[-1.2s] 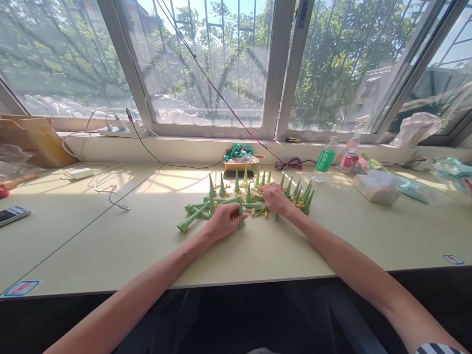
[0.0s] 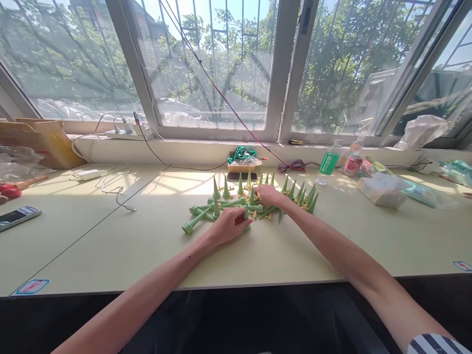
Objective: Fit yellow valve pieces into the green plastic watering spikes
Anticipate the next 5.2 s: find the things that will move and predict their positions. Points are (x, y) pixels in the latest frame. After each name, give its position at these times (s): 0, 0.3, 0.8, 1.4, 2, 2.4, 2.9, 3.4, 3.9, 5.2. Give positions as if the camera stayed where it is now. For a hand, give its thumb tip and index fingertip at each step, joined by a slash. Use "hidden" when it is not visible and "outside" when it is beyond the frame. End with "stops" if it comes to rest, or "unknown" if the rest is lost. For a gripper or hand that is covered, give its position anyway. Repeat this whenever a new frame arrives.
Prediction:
yellow valve piece: hidden hidden hidden hidden (256, 189) (255, 189) (256, 187) (258, 196) (250, 212) (250, 218)
left hand: (250, 220)/(239, 225) (251, 220)/(240, 225) (252, 221)/(241, 226) (251, 221)/(241, 226) (251, 221)/(241, 226) (251, 221)/(241, 226) (252, 221)/(241, 226) (250, 218)/(240, 224) (250, 210)/(238, 220) (249, 211)/(236, 222)
right hand: (262, 197)/(256, 197) (262, 196)/(256, 195) (257, 192)/(256, 195) (258, 194)/(256, 195) (259, 192)/(257, 194) (262, 196)/(254, 195) (263, 195)/(256, 194) (266, 202)/(257, 201) (254, 217)/(251, 216) (250, 224)/(249, 225)

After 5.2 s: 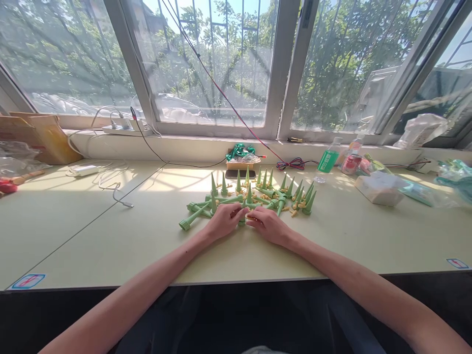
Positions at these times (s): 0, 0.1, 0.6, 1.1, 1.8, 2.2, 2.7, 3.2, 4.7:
left hand: (247, 209)/(234, 220) (247, 209)/(234, 220) (251, 224)/(238, 222) (249, 227)/(237, 222) (245, 222)/(237, 222) (244, 219)/(237, 222) (247, 219)/(241, 223) (245, 221)/(239, 225) (247, 216)/(244, 220)
right hand: (247, 221)/(247, 223) (247, 222)/(247, 223) (251, 222)/(247, 218) (250, 222)/(246, 216) (249, 221)/(246, 217) (249, 220)/(247, 217) (249, 218)/(250, 216) (249, 218)/(248, 218) (250, 217)/(248, 212)

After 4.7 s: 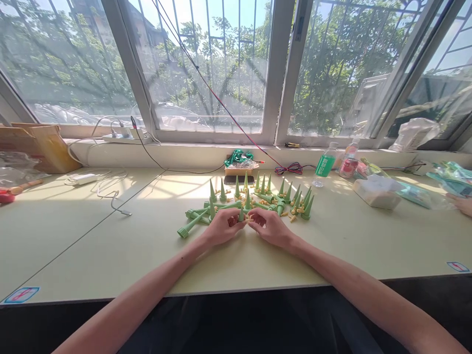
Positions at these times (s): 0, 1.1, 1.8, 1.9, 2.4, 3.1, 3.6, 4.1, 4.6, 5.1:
right hand: (249, 223)/(247, 218) (251, 217)/(256, 227) (250, 219)/(250, 219) (249, 221)/(249, 215) (253, 215)/(253, 223) (250, 219)/(252, 227) (250, 219)/(256, 229) (251, 218)/(255, 227) (251, 222)/(247, 217) (249, 225)/(253, 227)

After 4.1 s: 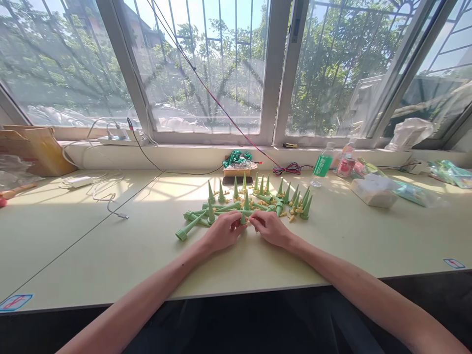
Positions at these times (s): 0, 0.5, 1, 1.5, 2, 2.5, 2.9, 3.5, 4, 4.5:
right hand: (251, 219)/(254, 228) (250, 223)/(246, 218) (248, 226)/(253, 228) (250, 228)/(253, 229) (251, 222)/(255, 231) (249, 223)/(247, 218) (250, 222)/(247, 219) (251, 220)/(257, 229) (251, 220)/(262, 229) (252, 216)/(260, 228)

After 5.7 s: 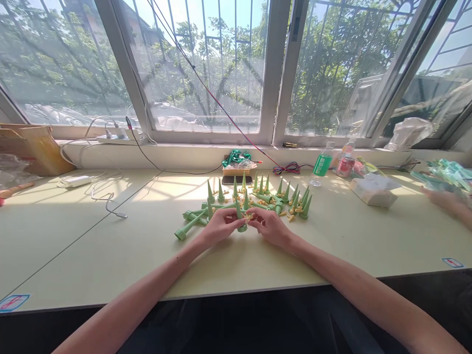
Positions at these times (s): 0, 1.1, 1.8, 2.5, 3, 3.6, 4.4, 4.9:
green plastic watering spike: (240, 216) (242, 217) (241, 215) (243, 218) (239, 213) (244, 219) (245, 222) (247, 226)
left hand: (249, 220)/(246, 224) (250, 224)/(243, 228) (247, 220)/(244, 224) (248, 225)/(243, 229) (247, 217)/(246, 220) (248, 225)/(247, 227) (248, 228)/(240, 234) (249, 230)/(251, 232)
right hand: (249, 222)/(245, 216) (249, 221)/(250, 227) (251, 217)/(250, 223) (251, 218)/(249, 221) (249, 220)/(248, 214) (250, 219)/(249, 214) (251, 218)/(250, 220) (251, 219)/(251, 222)

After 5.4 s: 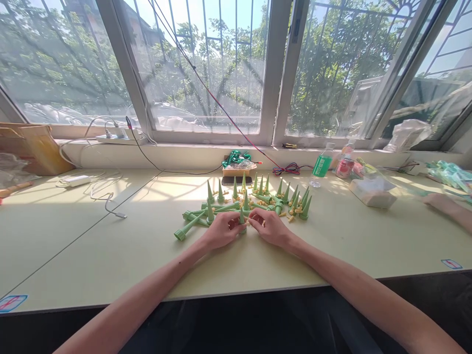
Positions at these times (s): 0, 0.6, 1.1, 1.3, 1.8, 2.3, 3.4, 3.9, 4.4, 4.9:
right hand: (250, 220)/(250, 222) (249, 225)/(247, 220) (250, 219)/(246, 215) (250, 220)/(246, 216) (251, 220)/(248, 218) (251, 218)/(250, 213) (251, 217)/(250, 218) (251, 217)/(248, 213) stops

